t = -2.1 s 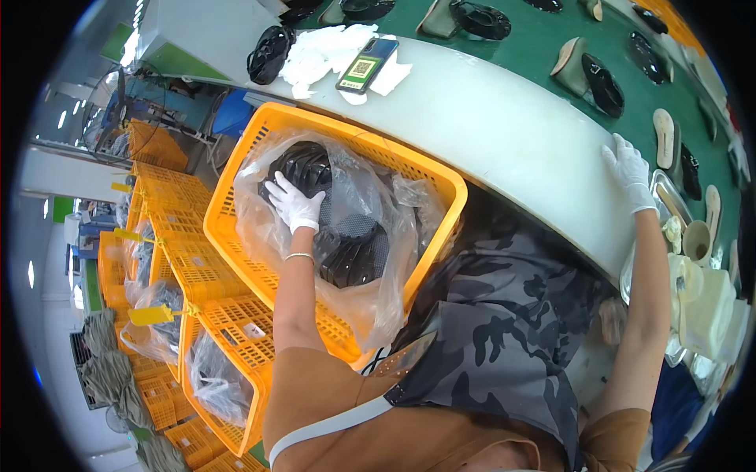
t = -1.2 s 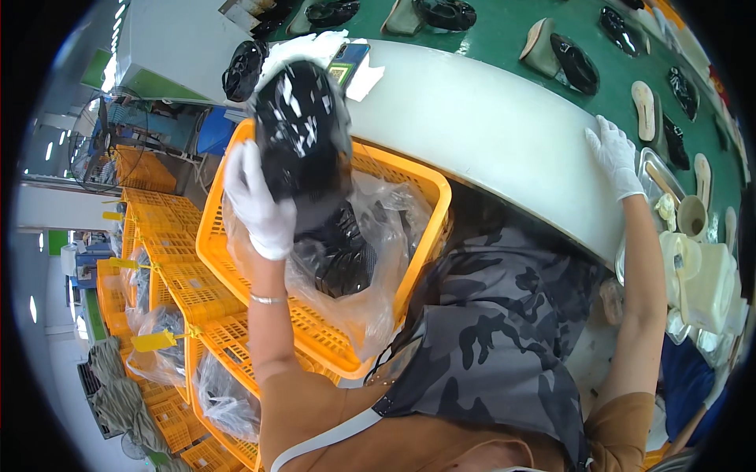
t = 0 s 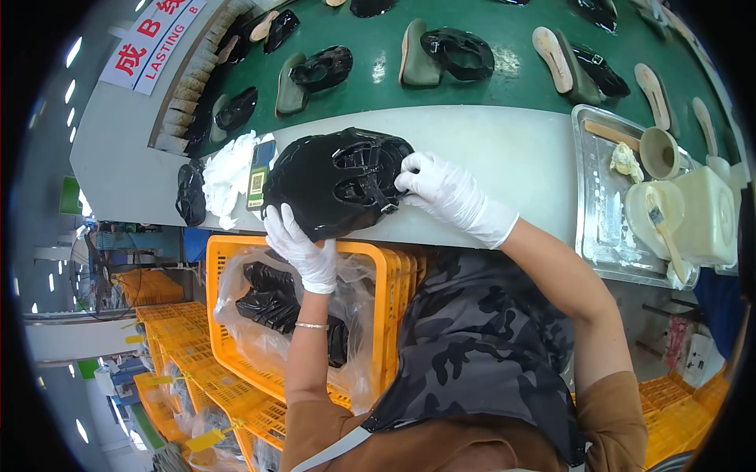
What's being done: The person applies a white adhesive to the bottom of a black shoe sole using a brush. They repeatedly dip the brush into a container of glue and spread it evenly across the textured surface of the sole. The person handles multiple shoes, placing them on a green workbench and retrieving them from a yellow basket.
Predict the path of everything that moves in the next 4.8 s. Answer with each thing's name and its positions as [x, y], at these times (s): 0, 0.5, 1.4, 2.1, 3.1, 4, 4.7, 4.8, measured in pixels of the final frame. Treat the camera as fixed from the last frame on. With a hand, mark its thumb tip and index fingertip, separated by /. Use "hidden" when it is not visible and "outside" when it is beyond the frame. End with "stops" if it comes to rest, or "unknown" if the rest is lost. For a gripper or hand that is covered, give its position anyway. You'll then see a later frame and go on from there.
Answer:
black shoe upper with houndstooth lining: [348, 175] [483, 139] [530, 182] [562, 215] [587, 266] [584, 234] [600, 226] [600, 226]
wooden-handled glue brush: [667, 242] [667, 242] [667, 242] [670, 222] [694, 233] [700, 228] [707, 221] [707, 223]
left hand: [327, 226]/[285, 205] [327, 248]/[295, 208] [520, 184]/[514, 155] [550, 220]/[564, 196] [584, 252]/[599, 251] [582, 228]/[588, 215] [592, 240]/[597, 211] [592, 240]/[597, 211]
right hand: [412, 198]/[406, 184] [554, 178]/[539, 176] [623, 268]/[618, 253] [665, 222]/[675, 210] [697, 215]/[698, 203] [708, 224]/[710, 212] [715, 217]/[723, 207] [714, 218]/[724, 208]

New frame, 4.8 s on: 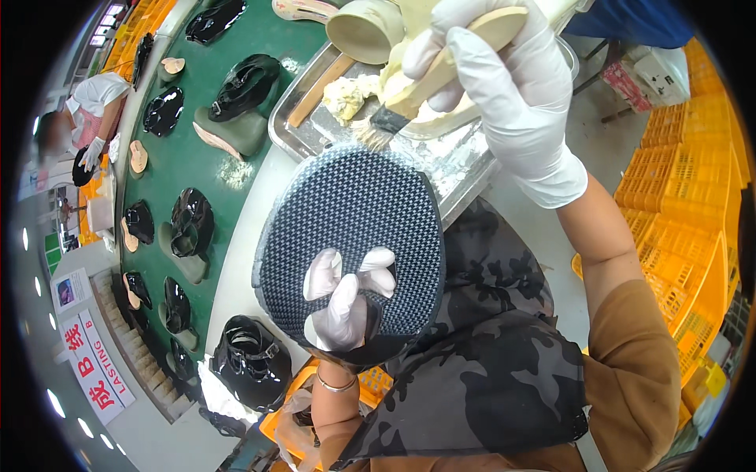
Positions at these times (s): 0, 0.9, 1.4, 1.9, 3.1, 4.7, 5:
black shoe upper with houndstooth lining: [350, 254] [337, 224] [309, 221] [299, 233] [315, 240] outside outside
wooden-handled glue brush: [437, 78] [435, 65] [451, 97] [450, 126] [482, 187] outside outside
left hand: [347, 287]/[336, 242] [346, 257]/[344, 216] [331, 241]/[307, 205] [326, 218]/[324, 209] [332, 203]/[298, 209] outside outside
right hand: [437, 53]/[435, 9] [457, 34]/[455, 15] [477, 68]/[468, 42] [448, 110]/[445, 70] [491, 159]/[487, 111] outside outside

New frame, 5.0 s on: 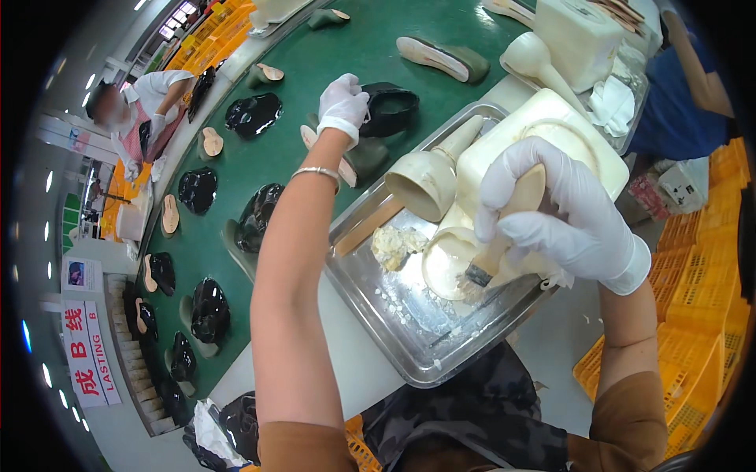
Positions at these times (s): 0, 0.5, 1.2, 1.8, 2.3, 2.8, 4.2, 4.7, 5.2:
black shoe upper with houndstooth lining: [385, 110] [326, 194] stops
black shoe upper with houndstooth lining: hidden hidden [249, 432] [315, 388] [317, 394] [368, 421] [347, 401] stops
wooden-handled glue brush: [502, 234] [489, 241] [478, 231] [414, 355] [443, 364] [374, 462] [444, 411] [411, 396] [457, 387]
left hand: [360, 94]/[355, 85] [319, 382]/[313, 364] [259, 419]/[247, 421] [306, 410]/[306, 397] [297, 404]/[285, 379] [351, 422]/[374, 397] [336, 421]/[334, 387] [348, 422]/[327, 389] [359, 428]/[331, 400]
right hand: [499, 229]/[495, 195] [509, 175]/[494, 151] [501, 156]/[482, 139] [434, 320]/[424, 315] [480, 322]/[472, 312] [368, 438]/[354, 430] [494, 372]/[485, 350] [448, 351]/[446, 318] [518, 341]/[512, 310]

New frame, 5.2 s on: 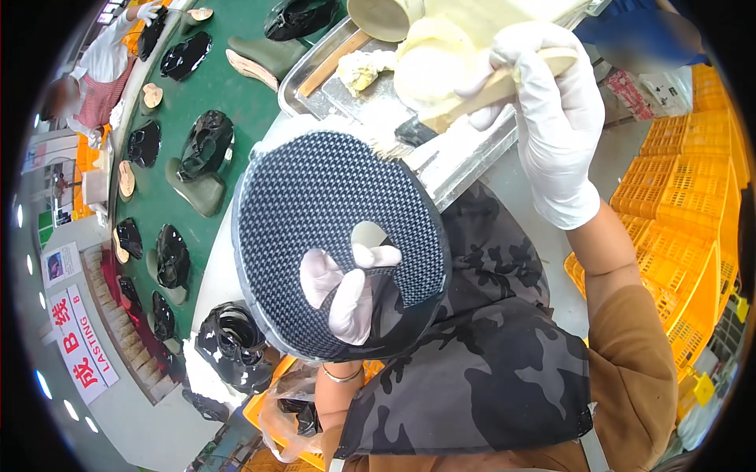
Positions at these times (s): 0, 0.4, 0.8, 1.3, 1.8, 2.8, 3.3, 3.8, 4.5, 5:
black shoe upper with houndstooth lining: [340, 240] [314, 222] [304, 223] [307, 252] [287, 280] [264, 193] [262, 209] [191, 67] outside outside
wooden-handled glue brush: [478, 100] [488, 143] [473, 144] [460, 171] [459, 218] [480, 90] [474, 90] stops
left hand: [355, 280]/[315, 241] [337, 253]/[303, 233] [317, 239]/[294, 211] [317, 250]/[287, 256] [308, 252]/[299, 254] [295, 220]/[254, 201] [312, 227]/[261, 202] [266, 184]/[276, 142] [274, 176]/[295, 152] [286, 172]/[300, 151]
right hand: [529, 63]/[511, 39] [521, 95]/[507, 65] [484, 99]/[487, 70] [456, 136]/[460, 98] [473, 178]/[469, 132] [507, 100]/[508, 88] [437, 216]/[414, 215] [382, 4]/[358, 36] outside outside

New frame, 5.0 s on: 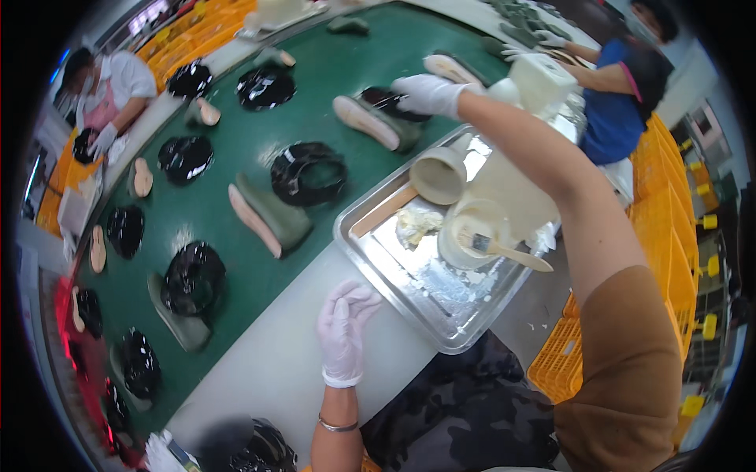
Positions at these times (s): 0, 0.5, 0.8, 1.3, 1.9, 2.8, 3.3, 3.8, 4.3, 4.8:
black shoe upper with houndstooth lining: [393, 103] [430, 135] stops
black shoe upper with houndstooth lining: hidden [258, 446] [251, 448] [247, 438] [256, 448] [387, 330] [394, 348] [437, 343] [447, 355] [426, 354]
wooden-handled glue brush: [506, 251] [506, 251] [506, 251] [506, 251] [506, 251] [506, 251] [504, 236] [546, 233] [506, 239] [516, 250]
left hand: [345, 299]/[354, 281] [358, 291]/[360, 273] [360, 290]/[361, 274] [366, 289]/[368, 273] [357, 292]/[356, 275] [386, 347]/[372, 318] [390, 364]/[379, 326] [420, 349]/[428, 315] [440, 349]/[444, 331] [420, 354]/[419, 331]
right hand: [402, 105]/[398, 97] [311, 429]/[303, 424] [297, 442]/[291, 438] [283, 419]/[282, 413] [318, 440]/[304, 428] [525, 266]/[521, 247] [506, 250]/[507, 235] [557, 223]/[547, 216] [515, 264]/[527, 253] [517, 251]/[514, 240]

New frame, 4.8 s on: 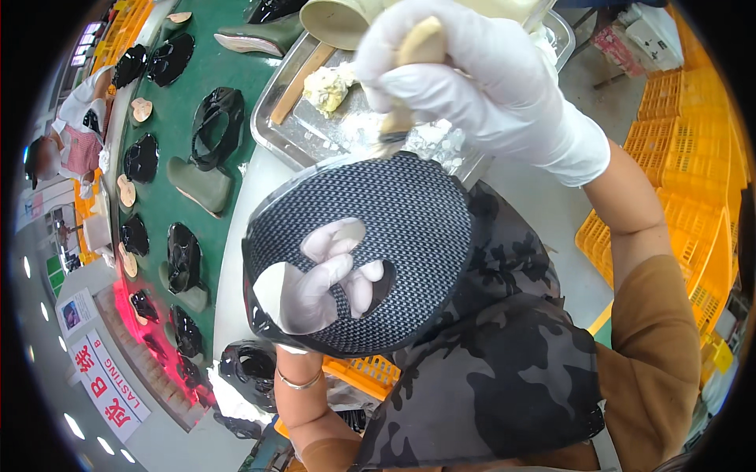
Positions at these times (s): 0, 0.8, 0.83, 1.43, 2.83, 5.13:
black shoe upper with houndstooth lining: [358, 254] [334, 240] [335, 239] [296, 235] [266, 335] [264, 243]
wooden-handled glue brush: [408, 88] [464, 82] [460, 69] [404, 80] [458, 238] hidden
left hand: [341, 259]/[354, 222] [334, 275]/[308, 231] [340, 274]/[312, 232] [316, 256]/[288, 211] [296, 276]/[281, 288] [258, 368]/[236, 376]
right hand: [367, 96]/[359, 76] [493, 48]/[469, 32] [489, 36]/[466, 18] [413, 42]/[418, 10] [461, 232]/[447, 166] unknown

